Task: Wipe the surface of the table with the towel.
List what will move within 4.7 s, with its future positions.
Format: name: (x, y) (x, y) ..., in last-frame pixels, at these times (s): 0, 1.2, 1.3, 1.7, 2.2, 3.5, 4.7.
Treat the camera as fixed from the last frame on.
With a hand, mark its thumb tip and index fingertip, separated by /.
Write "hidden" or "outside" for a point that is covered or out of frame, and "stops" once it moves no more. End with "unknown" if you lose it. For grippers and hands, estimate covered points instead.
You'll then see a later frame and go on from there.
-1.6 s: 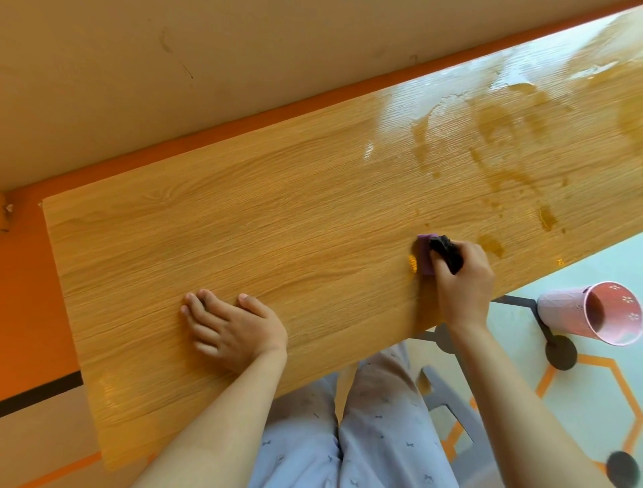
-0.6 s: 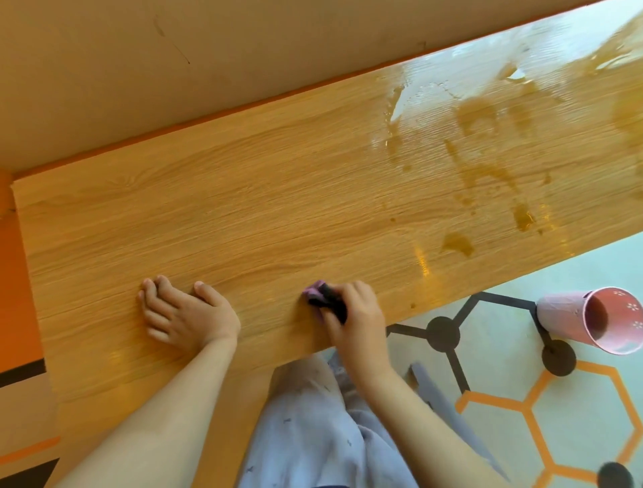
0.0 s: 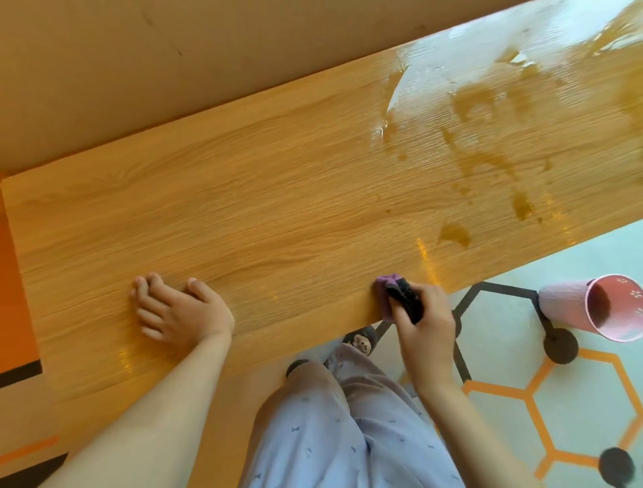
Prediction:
purple and black towel: (398, 297) (413, 292) (441, 271) (427, 294) (367, 146) (347, 49) (370, 50)
left hand: (190, 284)/(156, 281) (191, 283)/(159, 281) (191, 283)/(161, 281) (274, 253)/(248, 232) (325, 235)/(302, 212) (347, 211)/(317, 200) (347, 212)/(314, 199)
right hand: (395, 302)/(402, 291) (416, 294)/(419, 294) (445, 274)/(445, 267) (428, 304)/(423, 286) (371, 146)/(364, 132) (350, 45)/(355, 44) (373, 47)/(376, 46)

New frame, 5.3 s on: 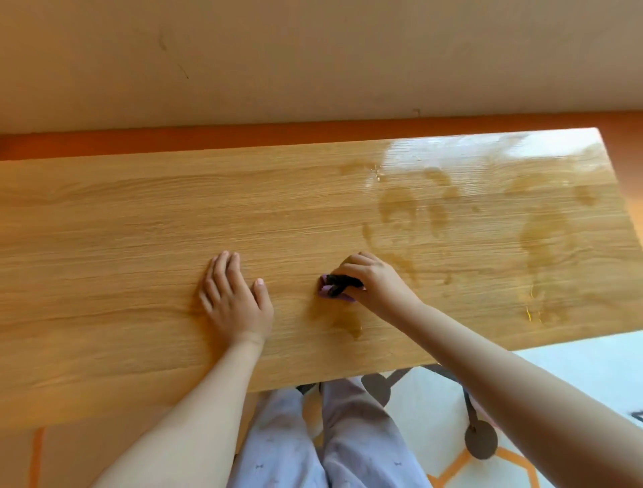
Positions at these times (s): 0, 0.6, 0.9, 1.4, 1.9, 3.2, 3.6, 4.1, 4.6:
purple and black towel: (340, 286) (342, 392) (375, 377) (440, 355) (331, 357) (457, 297) (341, 295) (456, 280) (402, 242)
right hand: (332, 289)/(334, 282) (338, 401)/(338, 380) (374, 378)/(378, 376) (438, 358)/(453, 369) (329, 361)/(341, 365) (455, 297)/(463, 302) (340, 300)/(349, 297) (454, 283)/(462, 285) (403, 248)/(409, 246)

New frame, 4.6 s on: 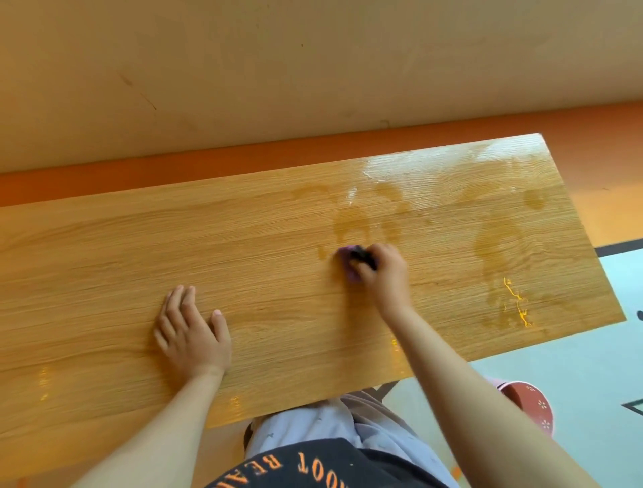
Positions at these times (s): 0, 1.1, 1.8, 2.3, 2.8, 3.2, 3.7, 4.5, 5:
purple and black towel: (356, 261) (404, 220) (410, 194) (302, 190) (350, 177) (278, 173) (373, 169) (371, 179) (406, 155)
left hand: (214, 313)/(189, 292) (216, 312)/(191, 292) (216, 313)/(193, 294) (215, 311)/(194, 294) (216, 313)/(194, 294) (215, 311)/(192, 293) (216, 312)/(192, 294) (355, 305)/(338, 279) (355, 302)/(336, 277)
right hand: (357, 266)/(363, 264) (405, 222)/(412, 222) (412, 194)/(419, 194) (306, 190)/(312, 190) (350, 180)/(355, 179) (284, 172)/(288, 171) (375, 170)/(378, 170) (375, 179)/(380, 180) (413, 156)/(409, 147)

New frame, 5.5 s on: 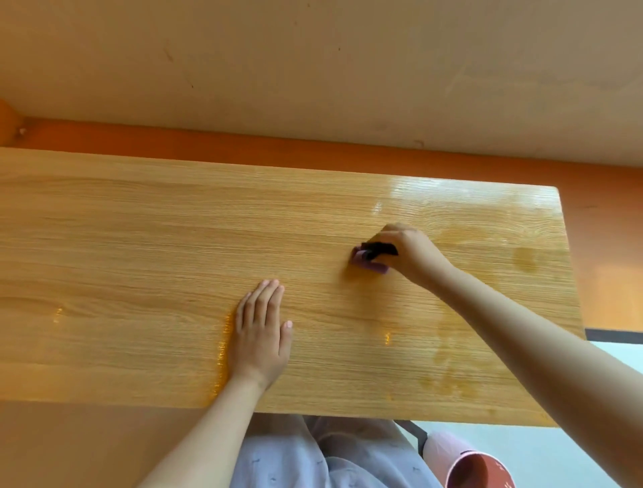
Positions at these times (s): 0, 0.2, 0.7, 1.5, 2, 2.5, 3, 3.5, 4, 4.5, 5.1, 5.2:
purple and black towel: (374, 256) (369, 190) (355, 374) (360, 399) (512, 425) (372, 385) (493, 387) (429, 348) (495, 346) (458, 302) (411, 282) (400, 273)
left hand: (287, 320)/(279, 288) (286, 319)/(279, 287) (285, 323)/(277, 291) (286, 323)/(277, 290) (287, 324)/(278, 290) (287, 323)/(277, 289) (288, 322)/(277, 289) (308, 313)/(301, 281) (351, 306)/(335, 278) stops
right hand: (372, 258)/(370, 249) (372, 190)/(375, 184) (351, 380)/(354, 370) (360, 407)/(363, 396) (511, 421)/(508, 429) (375, 393)/(377, 389) (494, 389)/(503, 399) (427, 351)/(437, 354) (495, 349)/(506, 354) (458, 311)/(467, 310) (407, 288)/(424, 285) (397, 280)/(413, 275)

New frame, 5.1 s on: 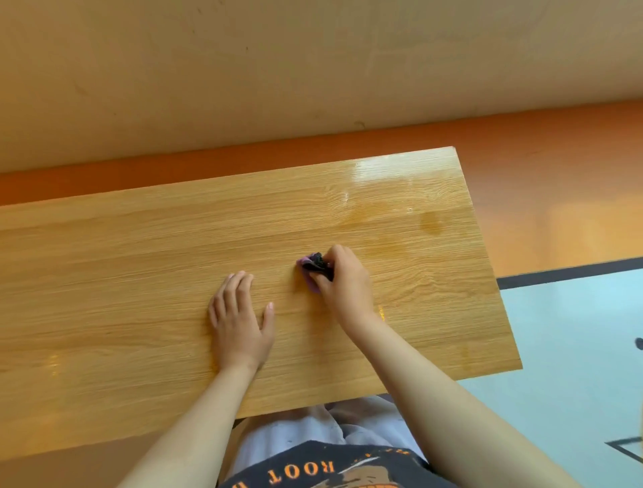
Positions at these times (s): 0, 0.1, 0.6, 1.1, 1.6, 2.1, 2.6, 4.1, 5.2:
purple and black towel: (315, 269) (305, 262) (446, 246) (302, 230) (411, 205) (335, 189) (351, 176) (435, 262) (454, 326)
right hand: (314, 275)/(327, 268) (304, 270)/(316, 262) (447, 248)/(457, 252) (305, 232)/(316, 229) (412, 208)/(420, 209) (338, 192)/(344, 190) (350, 178)/(357, 178) (439, 269)/(433, 252) (453, 328)/(452, 315)

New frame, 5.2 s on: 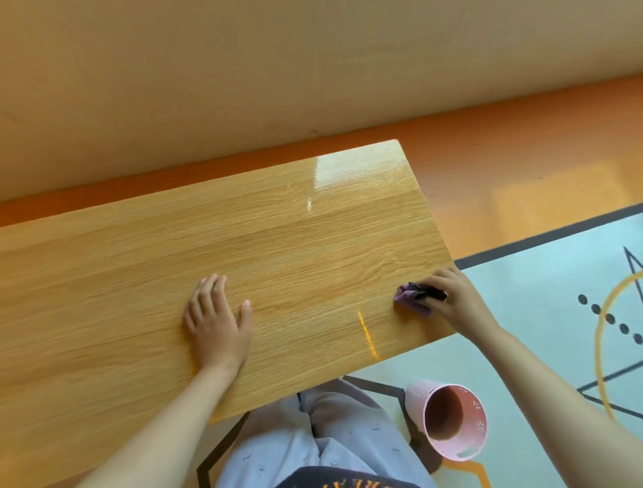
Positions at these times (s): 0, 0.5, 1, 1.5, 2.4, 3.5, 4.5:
purple and black towel: (418, 297) (411, 319) (465, 321) (454, 303) (400, 204) (453, 265) (447, 256)
left hand: (244, 303)/(222, 282) (267, 311)/(235, 282) (370, 301)/(349, 272) (368, 297)/(345, 273) stops
right hand: (417, 299)/(415, 287) (414, 325)/(413, 314) (468, 326)/(467, 318) (457, 306)/(450, 298) (405, 209)/(401, 201) (454, 270)/(448, 262) (452, 259)/(447, 251)

